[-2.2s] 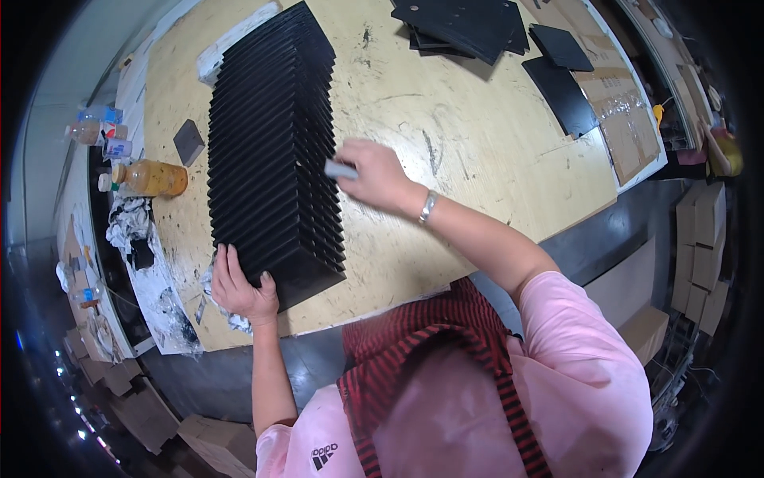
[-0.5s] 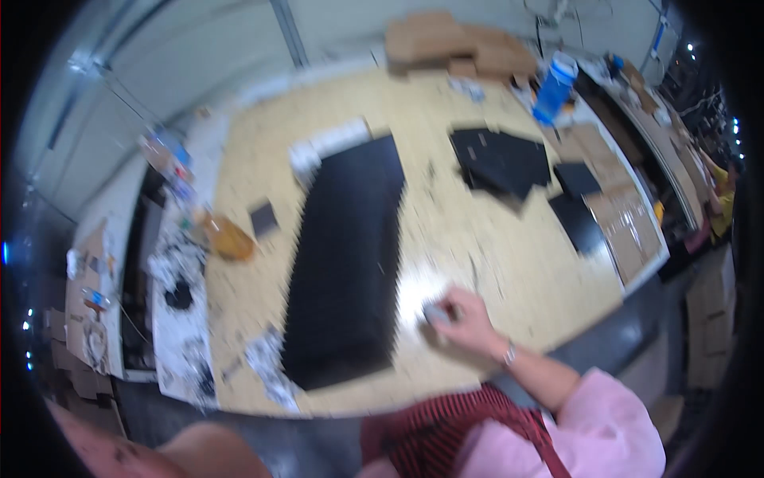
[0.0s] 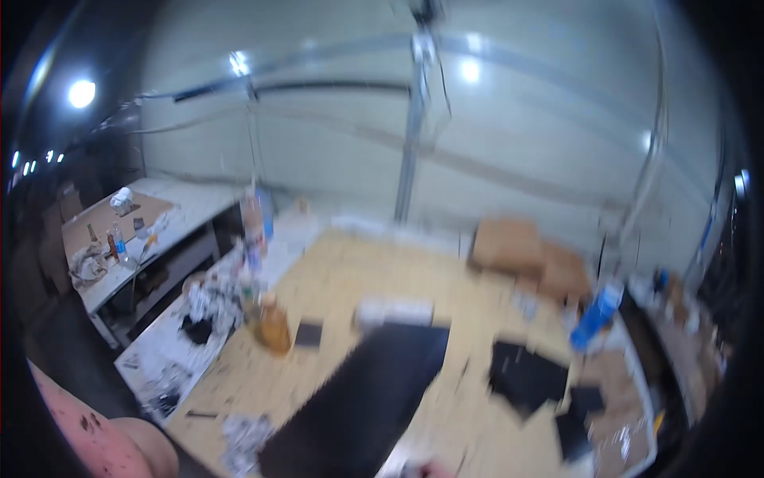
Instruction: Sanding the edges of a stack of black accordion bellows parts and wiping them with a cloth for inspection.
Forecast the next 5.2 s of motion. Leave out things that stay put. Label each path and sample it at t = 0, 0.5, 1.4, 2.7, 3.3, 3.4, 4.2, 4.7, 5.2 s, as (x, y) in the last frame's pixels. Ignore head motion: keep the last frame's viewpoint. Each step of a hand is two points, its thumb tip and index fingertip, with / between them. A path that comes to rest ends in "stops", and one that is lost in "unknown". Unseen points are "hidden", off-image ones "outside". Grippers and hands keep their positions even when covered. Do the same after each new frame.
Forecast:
small grey sanding block: (412, 470) (391, 472) (379, 453) (258, 408) (222, 349) stops
stained white wiping cloth: (246, 442) (246, 442) (246, 442) (246, 442) (231, 424) (234, 429) (421, 463) (372, 457) outside
right hand: (409, 470)/(416, 465) (387, 472)/(393, 466) (382, 464)/(386, 459) outside/(329, 474) (232, 440)/(229, 427) (240, 447)/(235, 433) (436, 471)/(451, 456) outside/(373, 462) outside

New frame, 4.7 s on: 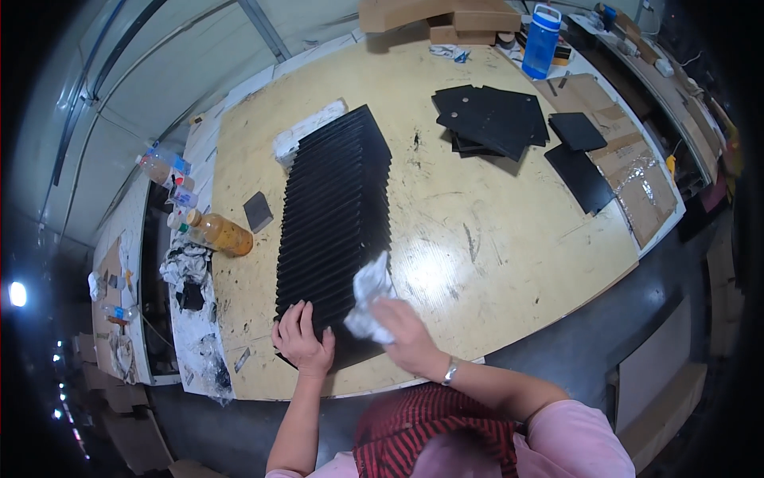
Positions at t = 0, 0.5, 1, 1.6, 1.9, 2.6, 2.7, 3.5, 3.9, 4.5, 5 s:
stained white wiping cloth: (371, 299) (390, 329) (368, 285) (382, 276) (392, 278) (402, 299) (371, 277) (399, 322) (377, 308) (409, 321) (393, 263)
left hand: (329, 326)/(306, 304) (313, 333)/(305, 310) (321, 334)/(306, 309) (320, 335)/(305, 312) (323, 333)/(306, 311) (323, 335)/(305, 312) (322, 334)/(305, 311) (320, 331)/(316, 308) (324, 336)/(324, 319) (326, 334)/(326, 319) (320, 342)/(320, 325)
right hand: (389, 335)/(374, 305) (401, 362)/(378, 344) (387, 322)/(364, 299) (375, 294)/(380, 288) (387, 290)/(394, 287) (384, 326)/(389, 318) (371, 318)/(374, 310) (376, 354)/(381, 343) (366, 328)/(376, 317) (402, 360)/(386, 340) (398, 295)/(384, 265)

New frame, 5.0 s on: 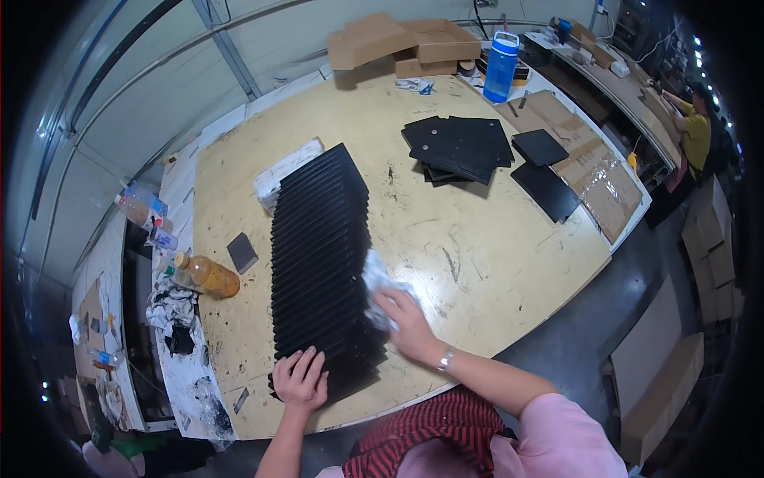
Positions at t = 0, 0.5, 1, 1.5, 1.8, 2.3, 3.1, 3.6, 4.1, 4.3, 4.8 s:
stained white wiping cloth: (382, 292) (379, 276) (381, 289) (345, 227) (366, 248) (352, 228) (393, 230) (249, 323) stops
thin black-tipped touch-up tool: hidden hidden hidden hidden hidden hidden hidden hidden (189, 341) (188, 341) (310, 353)
left hand: (322, 373)/(320, 356) (326, 378)/(322, 364) (323, 386)/(316, 372) (325, 392)/(318, 381) (327, 394)/(320, 384) (324, 395)/(318, 379) (337, 381)/(331, 367) (277, 366)/(269, 358) (186, 352)/(185, 353) (189, 355)/(188, 353) (312, 372)/(306, 366)
right hand: (392, 320)/(376, 294) (390, 316)/(372, 295) (393, 294)/(377, 277) (361, 222)/(359, 203) (384, 240)/(368, 228) (372, 227)/(355, 209) (404, 233)/(382, 213) (314, 386)/(289, 369) (304, 422)/(297, 416) (292, 414)/(285, 409) (307, 365)/(315, 370)

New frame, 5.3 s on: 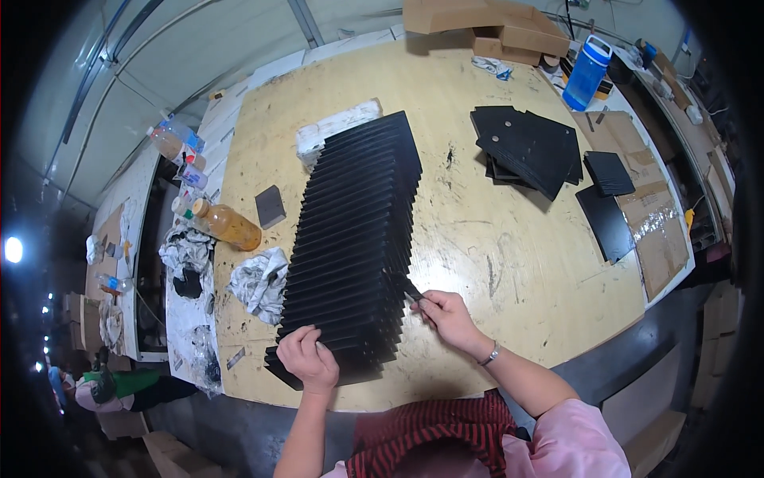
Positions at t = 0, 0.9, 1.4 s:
right hand: (419, 301)/(413, 311) (420, 284)/(424, 294) (421, 283)/(426, 292)

